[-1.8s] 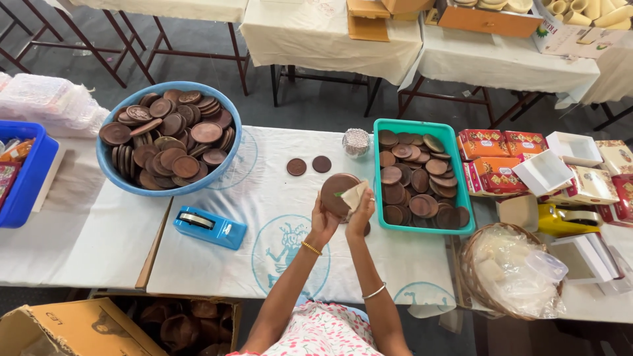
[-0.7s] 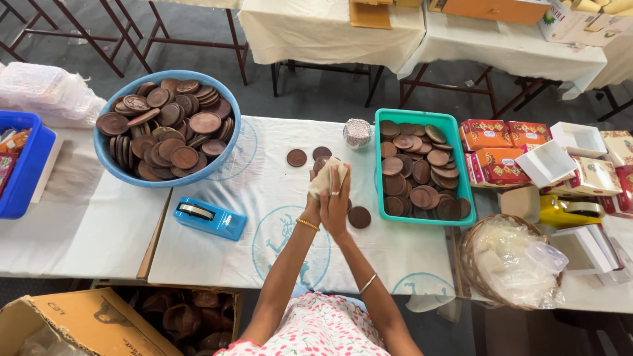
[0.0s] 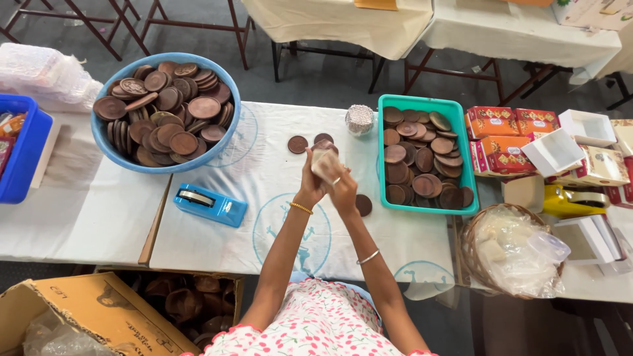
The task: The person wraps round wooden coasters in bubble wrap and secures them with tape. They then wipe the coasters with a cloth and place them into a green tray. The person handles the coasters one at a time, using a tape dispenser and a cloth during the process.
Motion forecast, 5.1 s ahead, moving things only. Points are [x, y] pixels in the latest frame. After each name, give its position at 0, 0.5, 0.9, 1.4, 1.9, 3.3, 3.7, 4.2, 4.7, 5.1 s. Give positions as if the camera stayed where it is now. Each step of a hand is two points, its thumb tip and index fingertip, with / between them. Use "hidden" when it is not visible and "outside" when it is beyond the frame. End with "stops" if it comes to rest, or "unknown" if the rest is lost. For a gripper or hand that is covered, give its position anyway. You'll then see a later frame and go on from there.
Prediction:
cream wiping cloth: [325, 165] [326, 184] [335, 191] [340, 209] [351, 196] [311, 201] [310, 205] [329, 187] [330, 157] [329, 171]
notched wooden coaster holder: [324, 154] [328, 165] [323, 172] [324, 193] [313, 179] stops
round wooden coaster: hidden hidden hidden [346, 191] [346, 191] [319, 196] [323, 193] [328, 184] [325, 167] [326, 175]
left hand: [307, 149]/[335, 154] [311, 154]/[328, 153] [307, 160]/[320, 155] [301, 185]/[310, 183] [303, 195]/[295, 184] [301, 185]/[329, 179] [311, 174]/[333, 171] [322, 167]/[344, 167] [318, 147]/[352, 145] [316, 154]/[347, 148]
right hand: [326, 171]/[323, 161] [324, 183]/[327, 162] [337, 178]/[333, 181] [336, 186]/[330, 196] [341, 200]/[352, 194] [318, 204]/[314, 188] [320, 209]/[311, 192] [335, 194]/[341, 175] [324, 174]/[332, 150] [318, 172]/[340, 151]

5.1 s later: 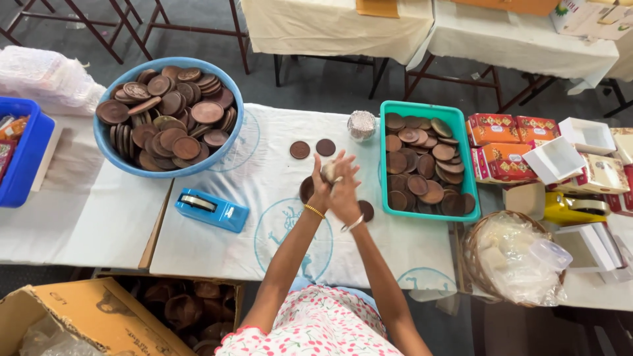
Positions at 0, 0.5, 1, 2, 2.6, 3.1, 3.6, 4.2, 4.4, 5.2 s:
cream wiping cloth: [328, 172] [321, 168] [328, 170] [341, 189] [335, 191] [333, 197] [332, 212] [336, 197] [324, 194] [308, 192]
round wooden coaster: [324, 176] hidden hidden hidden hidden hidden hidden [320, 192] hidden hidden
left hand: [315, 155]/[346, 149] [315, 153]/[347, 146] [308, 162]/[342, 157] outside/[438, 346] [328, 325]/[387, 302] [352, 352]/[426, 334] outside [320, 182]/[317, 177] [315, 177]/[334, 175] [306, 177]/[331, 171]
right hand: [317, 174]/[339, 152] [315, 183]/[323, 156] [317, 180]/[328, 157] [334, 190]/[337, 184] [328, 193]/[332, 187] [324, 200]/[334, 191] [323, 222]/[332, 204] [322, 200]/[338, 183] [318, 205]/[322, 181] [309, 197]/[319, 175]

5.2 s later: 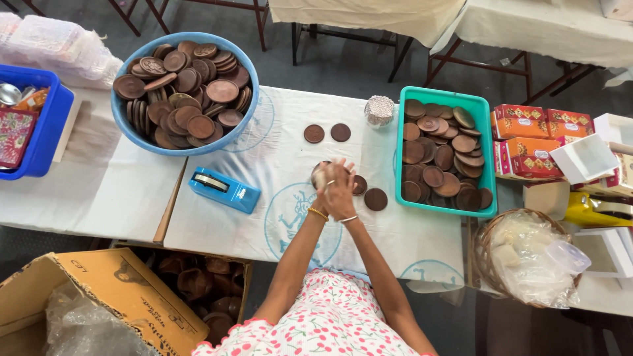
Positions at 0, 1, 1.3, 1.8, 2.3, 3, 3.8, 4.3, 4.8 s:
cream wiping cloth: [322, 177] [335, 176] [330, 172] [336, 165] [336, 190] [378, 191] stops
left hand: [321, 161]/[347, 156] [316, 161]/[346, 159] [312, 162]/[345, 159] [328, 167]/[355, 165] [329, 161]/[331, 157] [318, 165]/[315, 160] [309, 173]/[307, 166] [317, 180]/[312, 170] [314, 181]/[312, 173]
right hand: [324, 182]/[335, 160] [340, 178]/[344, 159] [337, 178]/[345, 158] [324, 181]/[331, 162] [323, 187]/[339, 170] [343, 179]/[361, 163] [321, 187]/[331, 155] stops

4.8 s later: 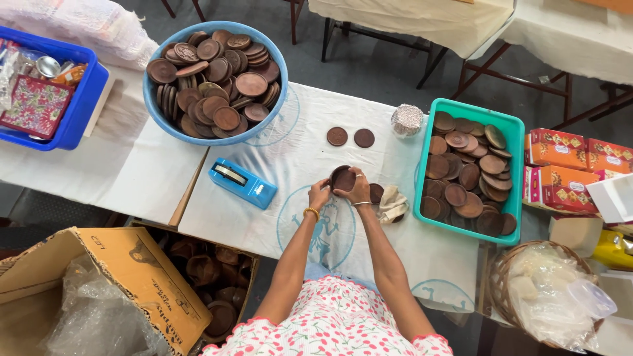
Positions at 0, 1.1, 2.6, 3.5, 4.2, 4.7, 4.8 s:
notched wooden coaster holder: [342, 181] [344, 186] [350, 199] [359, 192] [350, 192] stops
round wooden coaster: [344, 180] [346, 186] [349, 195] [363, 184] [356, 185] stops
left hand: [328, 184]/[327, 176] [335, 191]/[327, 179] [340, 184]/[339, 179] [365, 210]/[360, 165] [327, 180]/[356, 175] [330, 176]/[357, 171] [332, 175]/[356, 172]
right hand: [333, 189]/[350, 165] [356, 180]/[359, 182] [361, 189]/[363, 199] [359, 203]/[360, 187] [364, 196]/[365, 193] [379, 180]/[378, 176] [372, 180]/[375, 176]

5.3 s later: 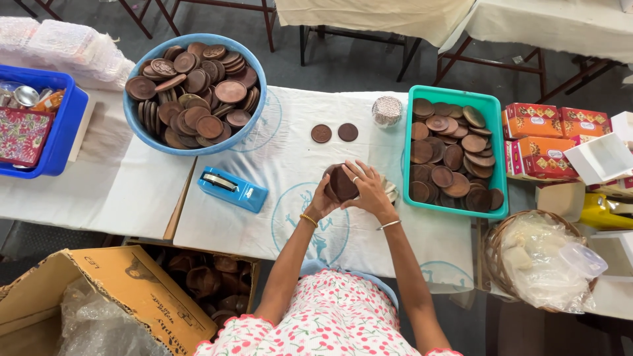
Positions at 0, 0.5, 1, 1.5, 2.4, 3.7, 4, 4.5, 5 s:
cream wiping cloth: [390, 190] [390, 190] [390, 190] [390, 190] [390, 190] [390, 190] [390, 190] [378, 185] [359, 165]
round wooden coaster: [345, 183] [346, 189] [356, 179] [344, 189] [412, 170] [455, 199] stops
round wooden coaster: [421, 151] [421, 151] [421, 151] [421, 151] [421, 151] [433, 147] [373, 179] [351, 185] [346, 180]
left hand: [325, 173]/[343, 168] [333, 178]/[346, 176] [321, 174]/[338, 173] [329, 174]/[345, 175] [315, 174]/[323, 172] [334, 193]/[324, 187] [350, 184]/[350, 174] [338, 177]/[347, 176] [337, 172]/[345, 175]
right hand: [340, 204]/[342, 164] [345, 211]/[342, 166] [351, 199]/[360, 159] [340, 206]/[340, 169] [397, 177]/[425, 160] [434, 156]/[435, 156] [383, 183]/[380, 184] [379, 204]/[379, 191] [346, 183]/[357, 166]

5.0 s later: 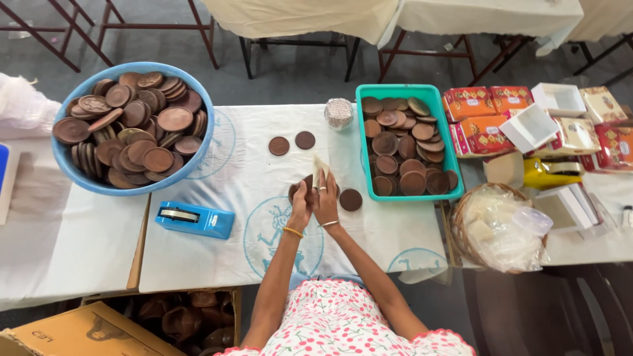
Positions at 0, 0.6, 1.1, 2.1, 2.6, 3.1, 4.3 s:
cream wiping cloth: [319, 171] [305, 185] [332, 186] [350, 201] stops
notched wooden coaster holder: [297, 194] [297, 194] [297, 194] [307, 199] stops
left hand: [302, 179]/[310, 181] [297, 179]/[311, 177] [316, 185]/[288, 168] [297, 198]/[287, 185] [302, 200]/[293, 186] [301, 201]/[292, 187] [301, 184]/[289, 176]
right hand: [311, 190]/[319, 171] [310, 198]/[307, 185] [334, 189]/[339, 183] [313, 200]/[320, 184] [312, 203]/[308, 187] [316, 208]/[307, 187] [304, 180]/[311, 171]

